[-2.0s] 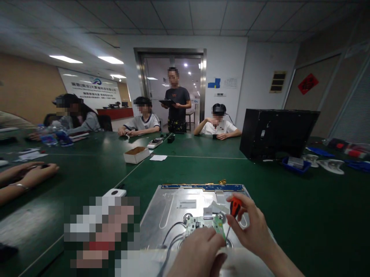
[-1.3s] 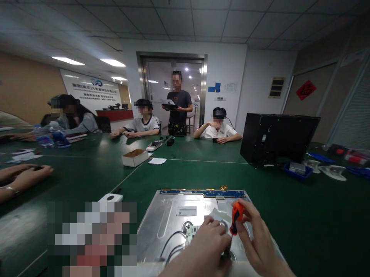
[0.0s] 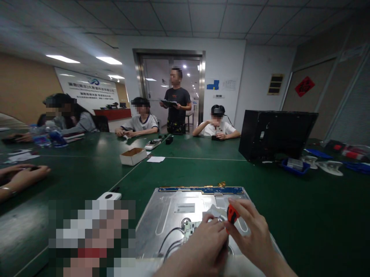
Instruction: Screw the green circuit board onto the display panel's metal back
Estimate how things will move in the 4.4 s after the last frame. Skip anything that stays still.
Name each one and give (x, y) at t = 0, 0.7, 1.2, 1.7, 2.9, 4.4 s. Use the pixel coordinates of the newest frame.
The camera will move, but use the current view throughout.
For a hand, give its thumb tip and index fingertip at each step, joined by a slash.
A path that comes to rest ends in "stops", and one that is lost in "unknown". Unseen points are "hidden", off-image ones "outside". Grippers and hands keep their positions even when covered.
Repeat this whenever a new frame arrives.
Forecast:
right hand: (230, 218)/(228, 201) (231, 219)/(230, 196) (233, 219)/(230, 198) (234, 219)/(230, 197) (237, 218)/(237, 200) (236, 219)/(236, 201)

